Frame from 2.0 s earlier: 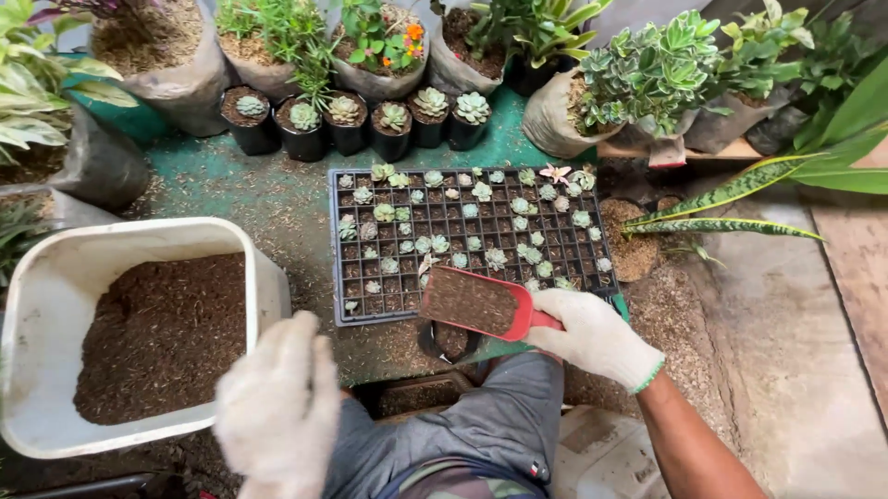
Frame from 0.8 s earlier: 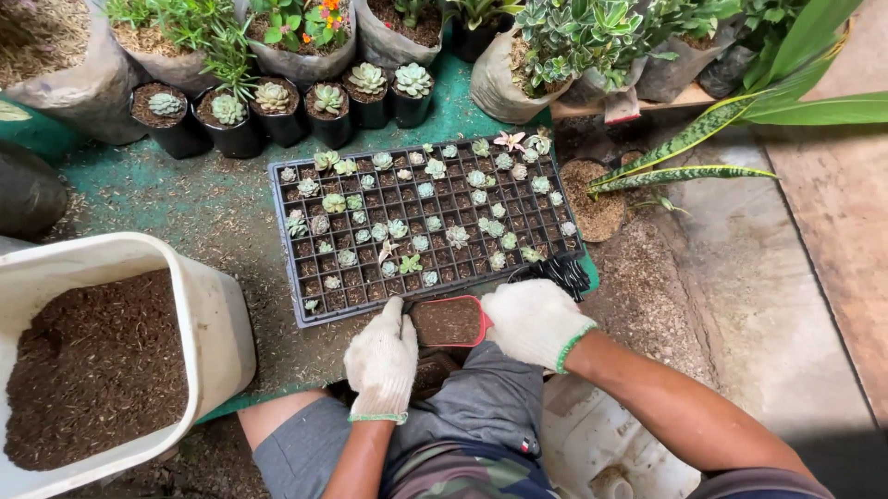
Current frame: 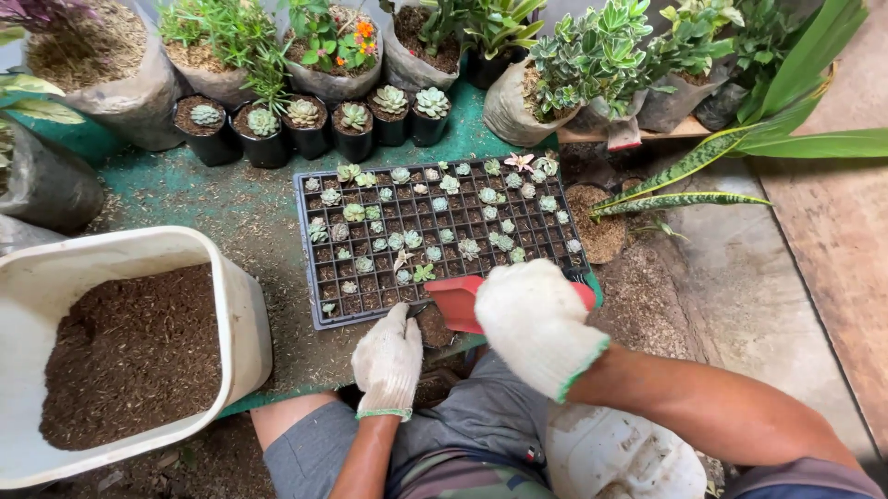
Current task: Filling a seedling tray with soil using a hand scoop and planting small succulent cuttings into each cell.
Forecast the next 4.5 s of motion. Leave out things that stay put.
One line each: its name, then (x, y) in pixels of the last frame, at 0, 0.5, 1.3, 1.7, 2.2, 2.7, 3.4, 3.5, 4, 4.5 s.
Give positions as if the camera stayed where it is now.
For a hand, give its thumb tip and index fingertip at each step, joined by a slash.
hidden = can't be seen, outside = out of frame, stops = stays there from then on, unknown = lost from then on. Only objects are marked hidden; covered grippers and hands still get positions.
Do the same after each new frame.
red plastic hand scoop: (475, 301) (173, 331) (109, 347) stops
small black plastic planting bag: (436, 330) (384, 351) (440, 323) (443, 330) (439, 335) (441, 325) (439, 327) (438, 326) (446, 323) (442, 331)
left hand: (410, 320)/(408, 308) (405, 320)/(400, 318) (419, 317)/(415, 312) (419, 310)/(422, 309) (421, 314)/(423, 307) (416, 325)/(405, 327) (419, 321)/(413, 315) (419, 319)/(414, 312) (424, 318)/(405, 303) (421, 319)/(416, 308)
right hand: (487, 306)/(491, 287) (228, 322)/(225, 291) (451, 320)/(449, 313) (428, 312)/(429, 302) (428, 304)/(433, 303) (454, 311)/(458, 316) (439, 305)/(445, 304) (433, 301)/(439, 300) (453, 309)/(466, 324) (436, 301)/(440, 300)

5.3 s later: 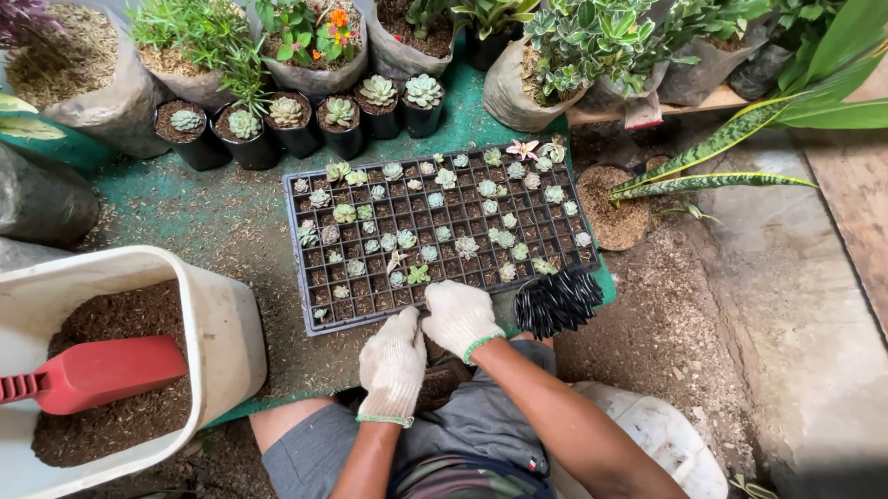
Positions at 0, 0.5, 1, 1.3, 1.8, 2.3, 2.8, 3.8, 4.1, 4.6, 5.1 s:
small black plastic planting bag: (434, 347) (429, 335) (433, 344) (428, 335) (436, 343) (435, 346) (433, 340) (424, 346) (423, 347) (421, 337) (419, 334)
left hand: (417, 328)/(413, 316) (416, 342)/(397, 327) (411, 327)/(413, 310) (423, 330)/(401, 313) (415, 326)/(418, 314) (415, 331)/(415, 318) (412, 327)/(414, 323) (402, 332)/(403, 320) (398, 323)/(400, 315) (397, 332)/(392, 319) (405, 349)/(382, 320)
right hand: (435, 321)/(447, 320) (435, 317)/(446, 316) (422, 315)/(432, 308) (428, 319)/(430, 309) (430, 325)/(444, 317) (428, 307)/(437, 309) (437, 329)/(446, 318) (414, 330)/(432, 319) (413, 331)/(430, 311) (422, 347)/(446, 334) (425, 346)/(454, 336)

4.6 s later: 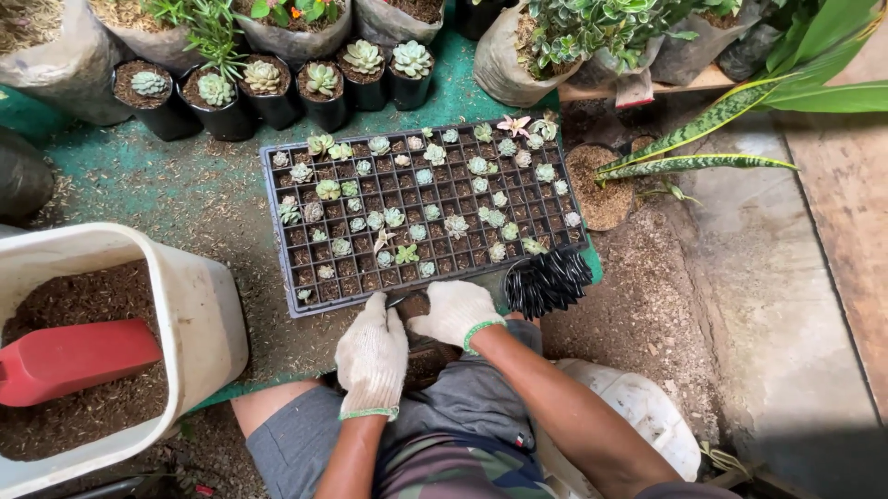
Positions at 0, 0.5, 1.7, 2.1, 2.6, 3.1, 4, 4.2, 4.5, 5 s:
left hand: (389, 310)/(383, 297) (397, 327)/(372, 298) (401, 301)/(395, 287) (405, 307)/(398, 298) (397, 309)/(397, 311) (399, 303)/(399, 300) (388, 315)/(385, 307) (401, 305)/(404, 298) (403, 308)/(408, 296) (399, 313)/(395, 317)
right hand: (415, 325)/(438, 311) (417, 324)/(447, 314) (412, 298)/(411, 288) (409, 285)/(406, 283) (413, 307)/(411, 286) (425, 298)/(423, 290) (432, 296)/(433, 293) (424, 308)/(424, 290) (421, 290)/(424, 287) (418, 306)/(424, 287)

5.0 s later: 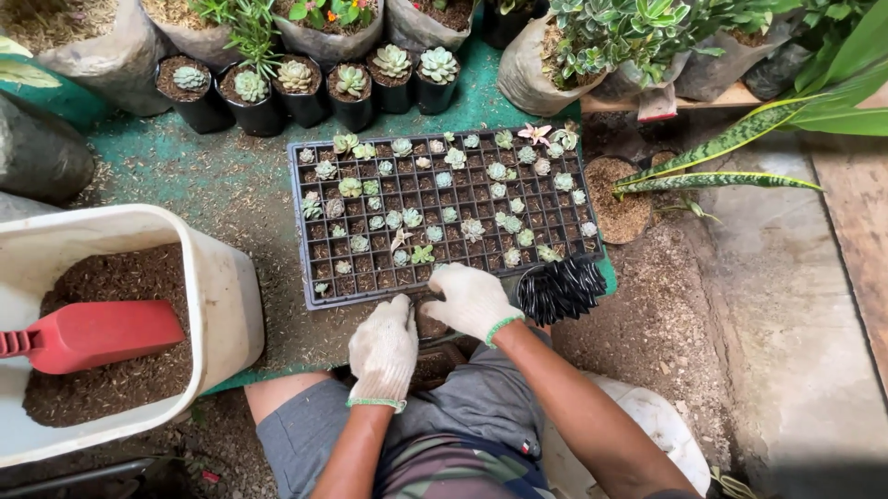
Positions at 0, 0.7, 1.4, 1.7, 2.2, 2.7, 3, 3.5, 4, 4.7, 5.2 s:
small black plastic planting bag: (430, 320) (426, 319) (434, 325) (431, 317) (429, 327) (426, 315) (425, 320) (423, 319) (423, 318) (414, 309) (419, 318)
left hand: (409, 314)/(404, 318) (402, 314)/(399, 304) (414, 308)/(414, 301) (408, 311)/(396, 301) (409, 307)/(406, 304) (402, 309)/(396, 316) (403, 314)/(400, 315) (400, 313)/(398, 311) (398, 311)/(391, 307) (397, 322)/(383, 294) (399, 325)/(391, 300)
right hand: (427, 308)/(434, 291) (435, 328)/(451, 310) (427, 297)/(426, 293) (443, 305)/(449, 302) (424, 292)/(420, 291) (431, 306)/(433, 285) (413, 283)/(417, 279) (416, 304)/(418, 290) (439, 305)/(451, 309) (424, 321)/(446, 287) (413, 307)/(440, 287)

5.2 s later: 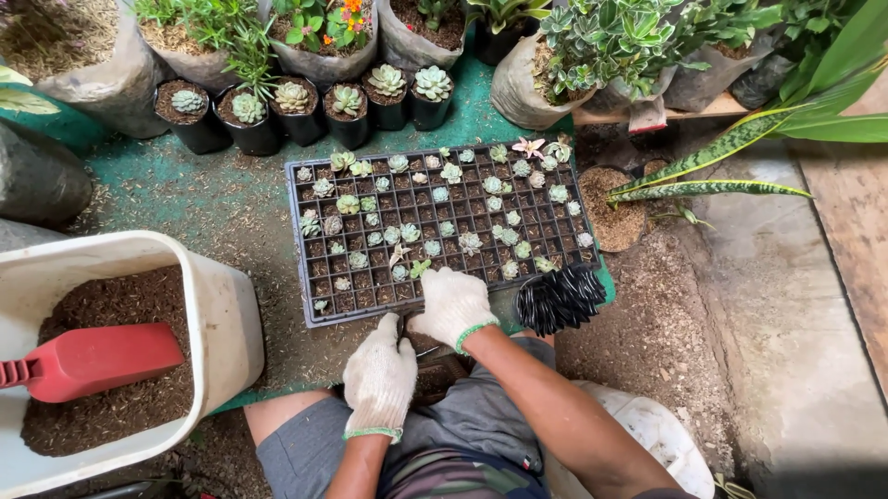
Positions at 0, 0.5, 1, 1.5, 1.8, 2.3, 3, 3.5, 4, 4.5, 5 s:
left hand: (401, 345)/(392, 319) (415, 344)/(387, 335) (414, 350)/(388, 322) (404, 344)/(391, 329) (410, 319)/(402, 311) (401, 337)/(391, 338) (400, 325)/(400, 322) (403, 319)/(405, 316) (402, 321)/(402, 317) (412, 317)/(411, 318) (403, 337)/(391, 334)
right hand: (414, 326)/(441, 305) (434, 344)/(458, 327) (442, 338)/(457, 329) (428, 340)/(454, 312) (425, 305)/(426, 300) (436, 313)/(437, 304) (429, 328)/(445, 315) (423, 316)/(423, 315) (442, 320)/(452, 314) (435, 317)/(442, 308) (434, 321)/(445, 314)

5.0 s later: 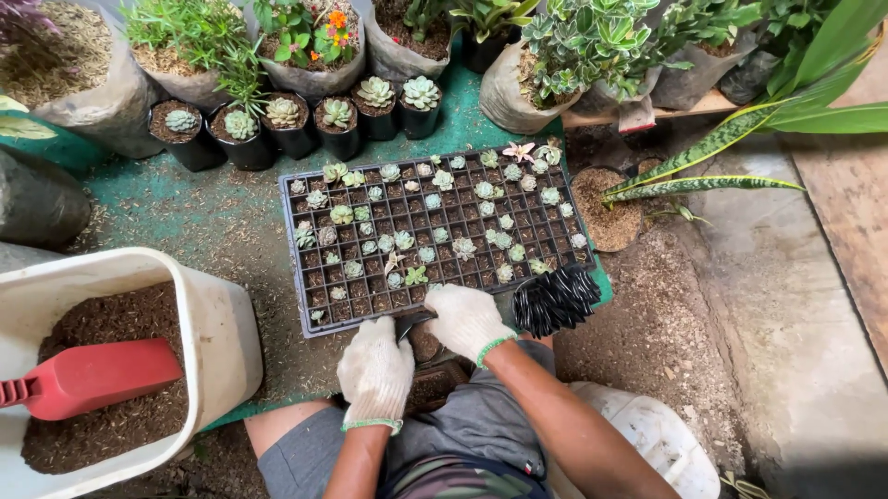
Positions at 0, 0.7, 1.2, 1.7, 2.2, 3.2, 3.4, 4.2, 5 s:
left hand: (398, 341)/(387, 339) (402, 334)/(399, 334) (405, 325)/(403, 327) (408, 324)/(411, 320) (408, 326)/(409, 325) (414, 340)/(398, 333) (411, 346)/(400, 340) (401, 338)/(398, 340) (399, 335)/(398, 334)
right hand: (430, 325)/(440, 317) (440, 321)/(436, 306) (439, 328)/(449, 320) (427, 320)/(440, 313) (441, 338)/(451, 327) (438, 341)/(460, 325) (440, 340)/(456, 325) (451, 322)/(446, 312) (441, 336)/(453, 333)

